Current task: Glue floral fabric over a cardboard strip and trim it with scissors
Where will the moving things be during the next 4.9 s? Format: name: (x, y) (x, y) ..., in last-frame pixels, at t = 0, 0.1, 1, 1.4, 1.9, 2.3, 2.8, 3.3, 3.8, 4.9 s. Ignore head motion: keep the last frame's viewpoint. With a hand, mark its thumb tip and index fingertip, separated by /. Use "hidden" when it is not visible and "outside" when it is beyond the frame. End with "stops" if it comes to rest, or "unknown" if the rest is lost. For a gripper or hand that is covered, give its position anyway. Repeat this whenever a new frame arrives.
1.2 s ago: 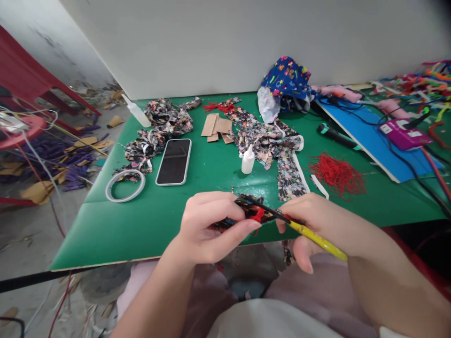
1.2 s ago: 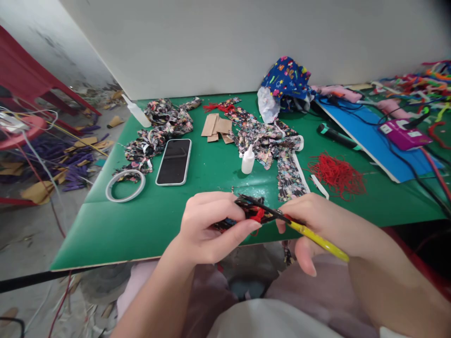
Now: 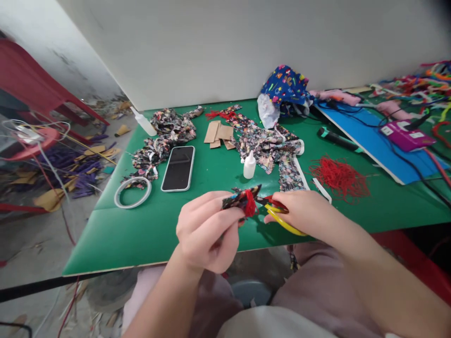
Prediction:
floral fabric-covered cardboard strip with red tassel: (238, 200) (243, 204) (254, 198) (255, 196) (257, 196) (257, 199) (254, 197) (258, 199) (262, 201) (249, 177)
left hand: (235, 220)/(247, 221) (236, 215)/(250, 217) (251, 209)/(246, 215) (257, 209)/(262, 209) (255, 212)/(265, 213) (249, 211)/(262, 209) (250, 216)/(261, 214) (257, 216)/(265, 209) (257, 219)/(267, 215) unknown
right hand: (267, 214)/(277, 208) (270, 205)/(275, 199) (282, 203)/(273, 201) (274, 207)/(267, 204) (278, 213)/(268, 213) (276, 212)/(272, 207) (282, 222)/(273, 222) (277, 209)/(269, 212) (281, 211)/(275, 214) (273, 199)/(268, 164)

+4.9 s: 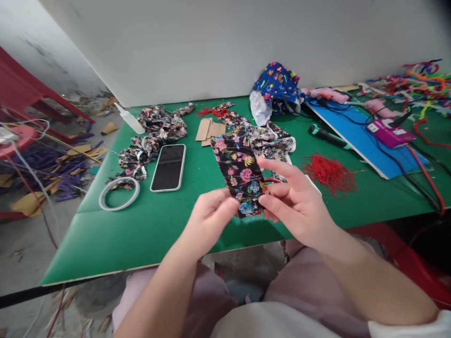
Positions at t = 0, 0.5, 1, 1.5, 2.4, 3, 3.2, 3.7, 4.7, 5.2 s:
floral fabric-covered cardboard strip with red tassel: (240, 175) (242, 185) (262, 213) (190, 173) (138, 185) (180, 168) (192, 171) (224, 183) (186, 168) (204, 175)
scissors with red and yellow handles: (268, 185) (268, 185) (268, 185) (253, 191) (258, 186) (255, 192) (253, 195) (252, 207) (267, 205) (264, 204)
right hand: (264, 197)/(258, 161) (257, 202)/(258, 158) (268, 183)/(280, 138) (257, 203)/(254, 196) (266, 196)/(266, 188) (255, 220)/(263, 189) (255, 223)/(263, 193) (261, 215)/(260, 197) (259, 204)/(273, 193) (263, 197)/(272, 195)

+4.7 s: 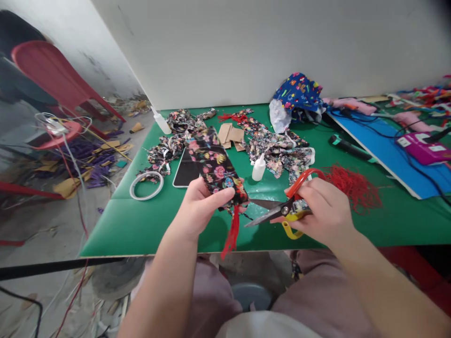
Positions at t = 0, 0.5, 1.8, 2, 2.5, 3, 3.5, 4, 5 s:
floral fabric-covered cardboard strip with red tassel: (216, 167) (231, 174) (239, 175) (238, 174) (196, 172) (220, 176) (219, 180) (226, 181) (227, 182)
scissors with red and yellow handles: (286, 209) (282, 208) (291, 202) (289, 202) (291, 200) (288, 202) (274, 204) (273, 207) (278, 206)
left hand: (235, 190)/(234, 183) (247, 194)/(249, 183) (248, 189)/(252, 185) (247, 188)/(249, 180) (203, 169)/(216, 153) (217, 165)/(219, 164) (217, 168)/(218, 166) (223, 169)/(224, 176) (225, 170)/(227, 171)
right hand: (277, 207)/(292, 198) (282, 201)/(291, 200) (287, 195)/(291, 191) (287, 195)/(290, 190) (285, 197)/(288, 190) (281, 198)/(285, 191) (277, 200)/(281, 194) (274, 203)/(282, 197) (278, 201)/(283, 195)

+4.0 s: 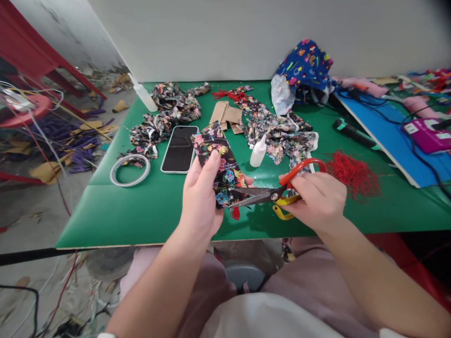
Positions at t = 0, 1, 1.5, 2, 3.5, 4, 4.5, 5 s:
floral fabric-covered cardboard strip with red tassel: (221, 165) (223, 166) (219, 165) hidden (147, 167) (177, 166) (185, 161) (186, 158)
scissors with red and yellow handles: (276, 195) (282, 194) (279, 199) (309, 201) (285, 192) (281, 195) stops
left hand: (217, 150)/(219, 159) (221, 151)/(223, 153) (215, 150)/(221, 150) unknown
right hand: (275, 192)/(284, 185) (280, 189)/(286, 183) (270, 199)/(282, 188) (265, 215)/(280, 202) (277, 198)/(291, 183) (281, 200)/(294, 189) (280, 199)/(296, 189) (281, 199)/(293, 186)

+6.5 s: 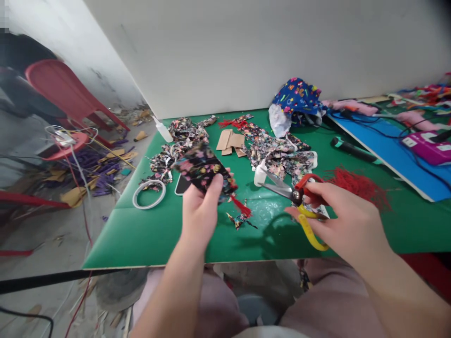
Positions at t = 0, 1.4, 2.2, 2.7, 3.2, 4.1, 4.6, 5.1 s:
floral fabric-covered cardboard strip with red tassel: (206, 172) (235, 187) (226, 189) (203, 175) (192, 176) (198, 175) (181, 195) (186, 187)
scissors with red and yellow handles: (297, 196) (280, 187) (285, 167) (298, 167) (270, 183) (264, 184) (279, 179) (282, 184)
left hand: (219, 176)/(221, 177) (240, 190)/(227, 205) (231, 184)/(220, 203) (205, 170)/(212, 176) (211, 178)/(213, 176) (214, 180)/(216, 174) (196, 184)/(185, 196) (197, 184)/(191, 193)
right hand: (293, 207)/(302, 194) (265, 197)/(269, 182) (264, 189)/(267, 165) (275, 203)/(277, 156) (255, 206)/(268, 159) (267, 190)/(266, 163) (270, 189)/(275, 157) (271, 189)/(272, 161)

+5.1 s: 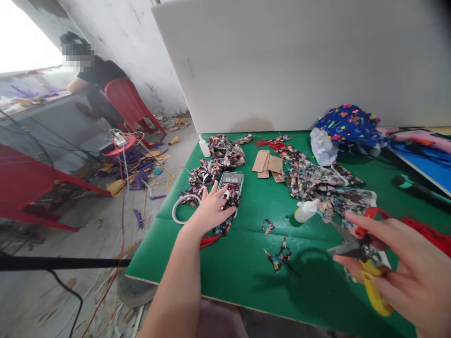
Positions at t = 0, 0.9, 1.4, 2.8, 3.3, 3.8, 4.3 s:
floral fabric-covered cardboard strip with red tassel: (224, 208) (229, 211) (228, 208) (212, 201) (218, 203) (221, 207) (210, 208)
scissors with red and yellow handles: (365, 251) (354, 247) (353, 246) (356, 246) (350, 245) stops
left hand: (235, 208)/(227, 215) (239, 210)/(226, 219) (238, 205)/(229, 216) (216, 191)/(216, 193) (223, 195)/(218, 204) (229, 202)/(214, 212) (216, 199)/(210, 212)
right hand: (344, 250)/(346, 216) (335, 249)/(335, 215) (339, 246)/(338, 215) (336, 248)/(341, 215) (332, 248)/(334, 215) stops

